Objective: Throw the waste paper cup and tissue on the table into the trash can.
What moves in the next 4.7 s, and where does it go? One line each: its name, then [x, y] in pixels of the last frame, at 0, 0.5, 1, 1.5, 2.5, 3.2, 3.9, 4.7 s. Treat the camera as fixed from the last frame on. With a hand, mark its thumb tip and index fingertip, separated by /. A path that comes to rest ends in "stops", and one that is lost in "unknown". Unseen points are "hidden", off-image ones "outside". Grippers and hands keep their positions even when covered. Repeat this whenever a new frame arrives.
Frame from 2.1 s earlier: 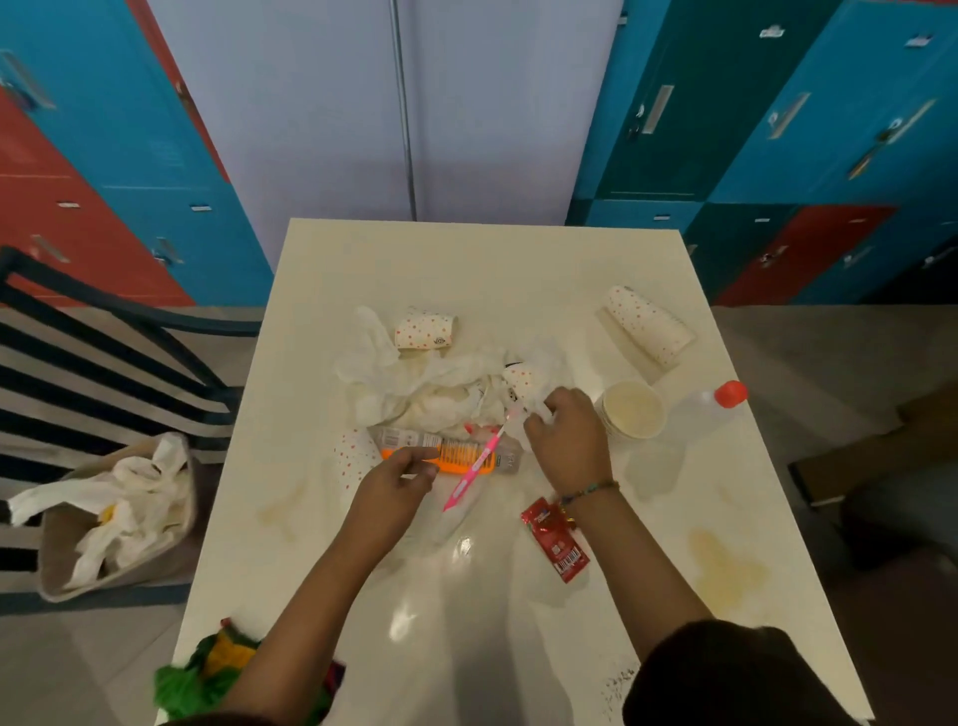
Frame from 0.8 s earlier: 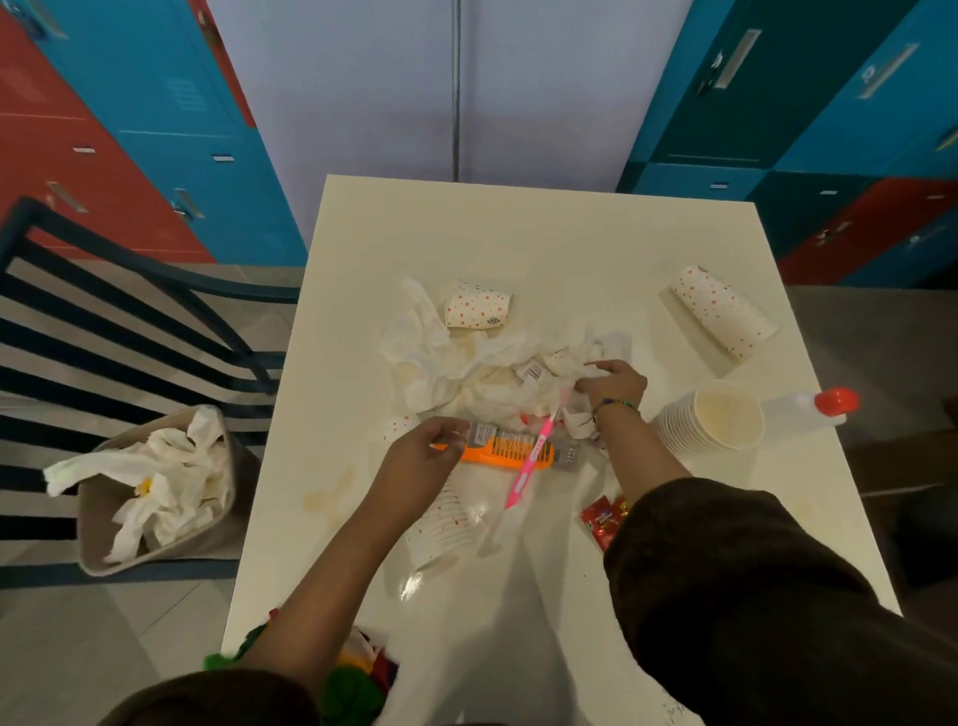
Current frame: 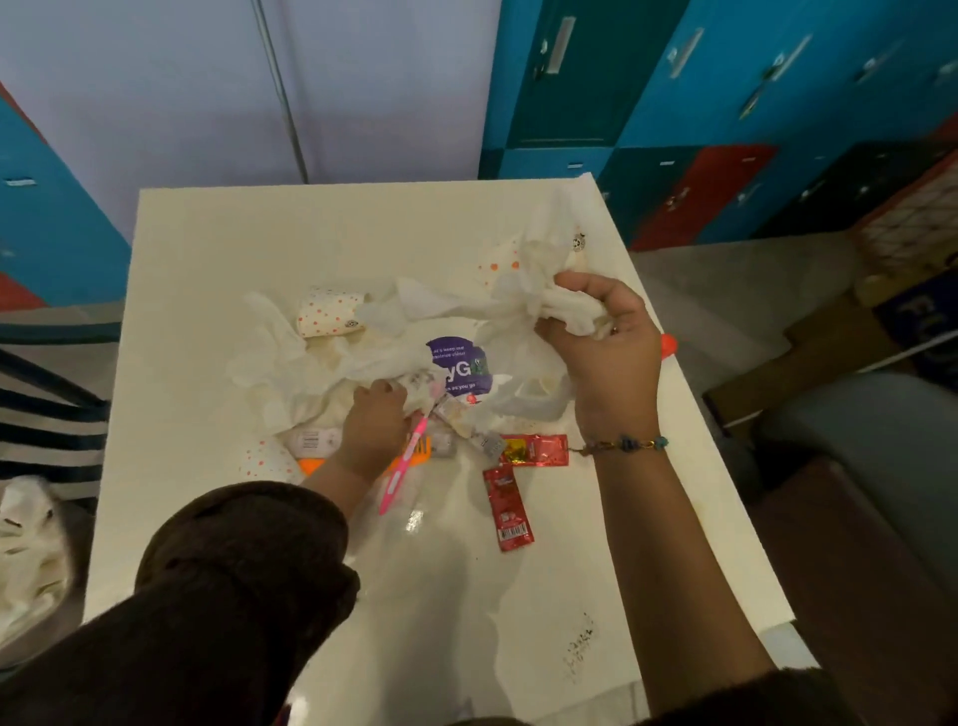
crumpled white tissue bunch: [527, 314] [494, 310] [315, 346] outside outside outside outside outside
left hand: [416, 418]/[394, 415] [366, 401]/[362, 409] [138, 455]/[102, 429] outside outside outside [283, 480]/[299, 462] [345, 424]/[363, 400]
right hand: [524, 307]/[550, 276] [517, 321]/[541, 286] [346, 375]/[385, 319] outside outside outside [454, 467]/[441, 445] [465, 416]/[456, 402]

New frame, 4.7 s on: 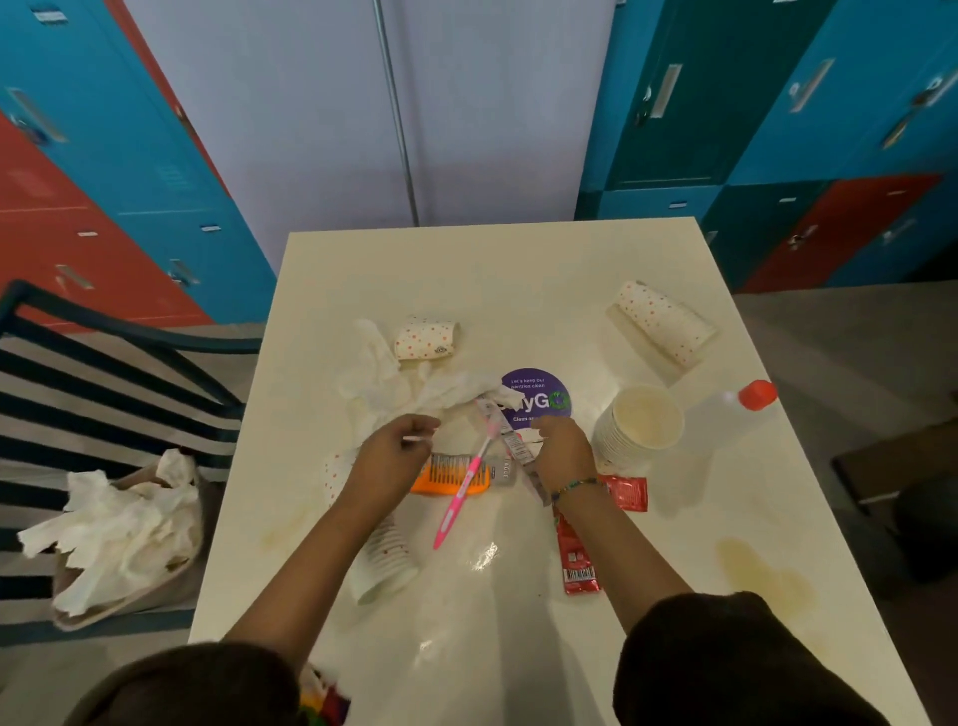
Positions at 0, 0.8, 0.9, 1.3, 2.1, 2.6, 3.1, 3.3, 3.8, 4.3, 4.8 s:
long white tissue: [389, 382] [418, 378] [413, 369] [433, 366] [415, 443] [177, 522] [54, 517] [155, 519] [131, 524] stops
crushed dotted paper cup: [425, 340] [425, 340] [425, 340] [425, 340] [425, 340] [425, 340] [425, 340] [425, 340] [425, 340] [417, 340] [233, 372]
left hand: [424, 440]/[442, 420] [382, 390]/[387, 380] [365, 377]/[365, 359] [380, 386]/[401, 356] [397, 460]/[400, 417] [146, 543]/[113, 493] outside outside [28, 497]/[48, 469] [216, 379]/[229, 363] [83, 473]/[91, 448]
right hand: [539, 447]/[531, 433] [505, 402]/[497, 381] [511, 400]/[503, 386] [499, 334]/[496, 332] [410, 405]/[420, 397] [150, 514]/[157, 493] [23, 532]/[43, 497] [113, 579]/[138, 527] [155, 454]/[172, 420] [430, 366]/[419, 313] [230, 391]/[229, 355]

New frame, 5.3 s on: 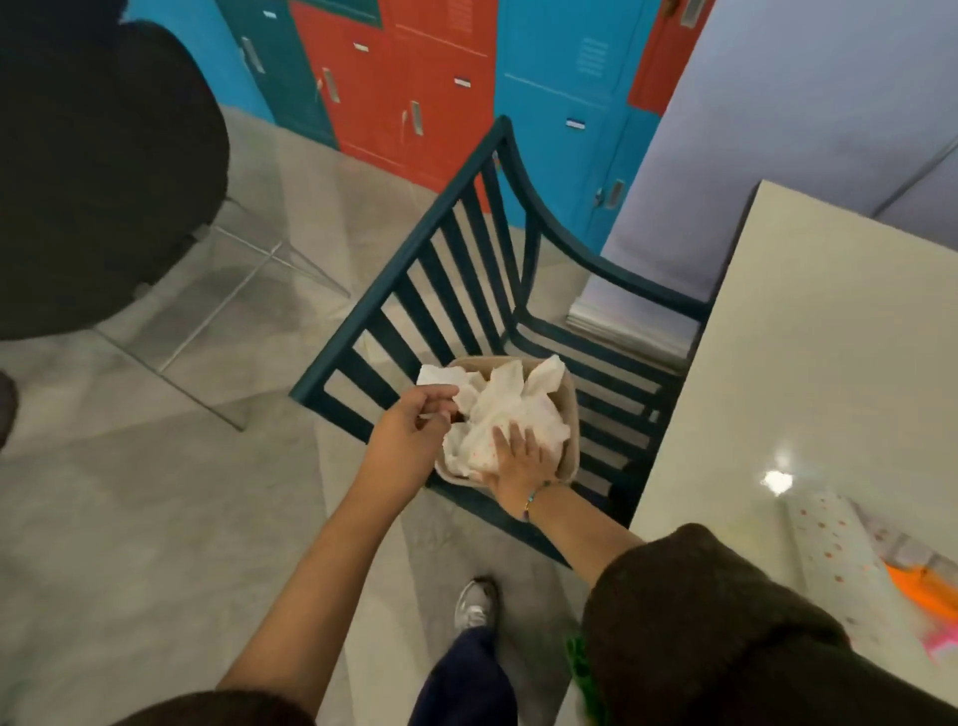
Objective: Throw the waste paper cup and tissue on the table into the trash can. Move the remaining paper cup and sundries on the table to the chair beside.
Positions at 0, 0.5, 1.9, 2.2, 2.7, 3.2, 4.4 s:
crushed dotted paper cup: [501, 446] hidden [743, 584] [743, 584] [743, 584] [743, 584] hidden
stack of dotted paper cups: [846, 572] [846, 572] [846, 572] [846, 572] [827, 594] [818, 606] outside
left hand: [442, 409]/[461, 391] [569, 427]/[589, 402] outside outside [855, 618]/[921, 578] [863, 649]/[912, 595] outside
right hand: [480, 468]/[498, 421] [597, 452]/[591, 442] outside outside outside outside outside

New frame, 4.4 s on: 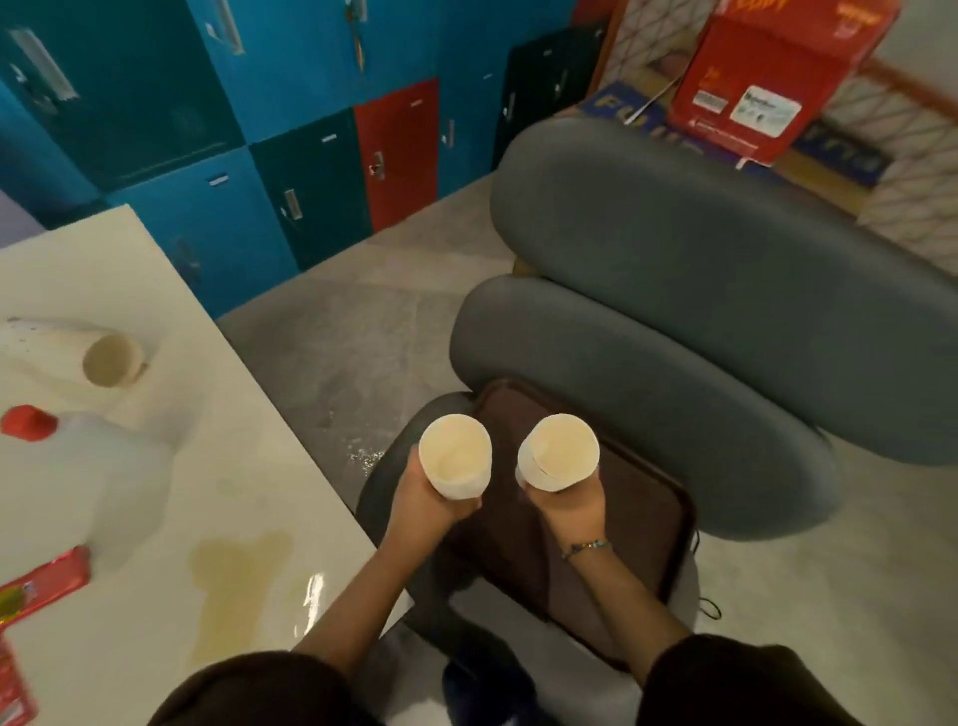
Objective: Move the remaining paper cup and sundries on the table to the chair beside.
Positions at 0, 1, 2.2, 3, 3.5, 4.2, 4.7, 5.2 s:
stack of dotted paper cups: [455, 457] [501, 457] stops
stack of dotted paper cups: [558, 454] [548, 405] stops
stack of dotted paper cups: [75, 352] [75, 352] [65, 345] [127, 290] [411, 394] [585, 474] [572, 477] [570, 469]
left hand: [493, 492]/[441, 436] [457, 467]/[459, 435] outside outside [196, 482]/[204, 450] [456, 452]/[463, 429] [427, 469]/[433, 448] [349, 529]/[357, 500]
right hand: [524, 485]/[563, 450] [577, 453]/[594, 400] [40, 361]/[66, 310] [95, 337]/[103, 278] [397, 388]/[408, 371] [598, 451]/[572, 464] [602, 451]/[561, 478] [433, 529]/[426, 540]

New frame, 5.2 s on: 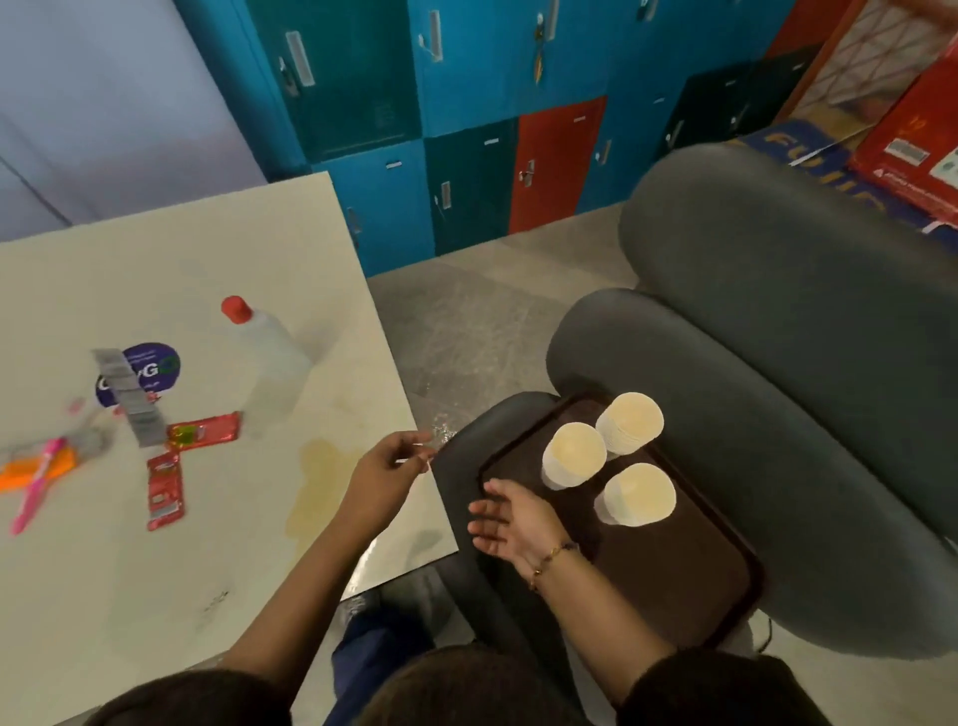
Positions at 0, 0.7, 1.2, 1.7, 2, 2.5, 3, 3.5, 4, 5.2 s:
clear bottle with red cap: [266, 341] [266, 341] [266, 341] [266, 341] [266, 341] [266, 341] [267, 347] [267, 354] [479, 521] [614, 603]
red sachet: [165, 489] [165, 489] [160, 470] [116, 497] outside [54, 448] [64, 414] hidden hidden [619, 574]
red sachet: [204, 431] [185, 434] [219, 434] [144, 410] [153, 401] [129, 409] [218, 306] [271, 330] [523, 516] [674, 597]
orange comb: [33, 469] [33, 469] [33, 469] [33, 469] [33, 469] [28, 490] [107, 476] [188, 456] [436, 548] [578, 517]
pink toothbrush: [43, 472] [43, 472] [43, 472] [43, 472] [43, 472] [75, 466] [103, 430] [163, 423] [422, 508] [572, 511]
wide grey printed packet: [45, 449] [45, 449] [45, 449] [45, 449] [45, 449] [60, 470] [101, 467] [170, 454] [419, 541] [588, 537]
narrow grey printed packet: [130, 397] [130, 397] [130, 397] [115, 372] [121, 373] [74, 376] [173, 275] [224, 288] [463, 454] [687, 537]
left hand: [423, 458]/[435, 438] [106, 507]/[110, 492] [164, 487]/[144, 459] [101, 508]/[109, 504] [5, 491]/outside [53, 476]/[41, 451] [101, 440]/[92, 439] [159, 422]/[175, 426] [442, 512]/[433, 513] [603, 563]/[599, 561]
right hand: [489, 487]/[480, 494] [191, 456]/[183, 434] [212, 442]/[209, 418] [116, 422]/[132, 391] [133, 413]/[144, 401] [109, 409]/[107, 400] [182, 315]/[203, 282] [235, 336]/[260, 324] [487, 510]/[507, 495] [669, 598]/[678, 575]

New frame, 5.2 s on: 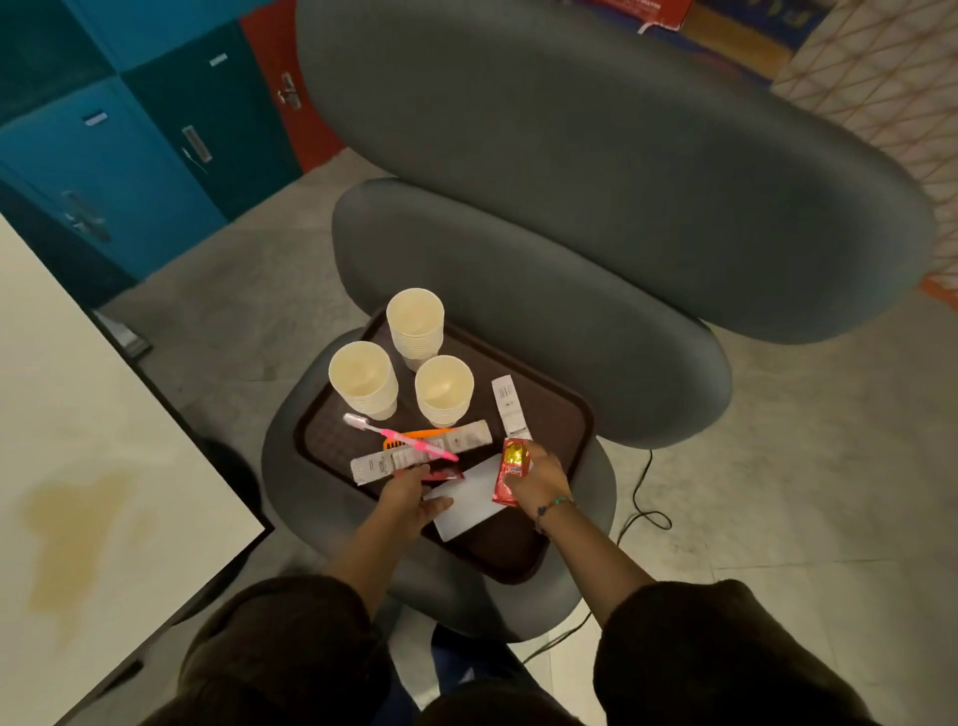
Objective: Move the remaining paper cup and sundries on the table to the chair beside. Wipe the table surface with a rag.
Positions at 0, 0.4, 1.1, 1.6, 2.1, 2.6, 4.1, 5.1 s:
clear bottle with red cap: [470, 498] [454, 514] [454, 514] [454, 514] hidden hidden hidden hidden
red sachet: [440, 475] [413, 490] [254, 693] hidden hidden hidden hidden hidden
narrow grey printed packet: [510, 410] [510, 430] [510, 430] hidden hidden hidden hidden hidden
left hand: [434, 469]/[436, 468] [416, 486]/[428, 496] outside outside outside outside outside outside
right hand: [504, 472]/[514, 447] [446, 472]/[444, 471] outside outside outside outside outside outside

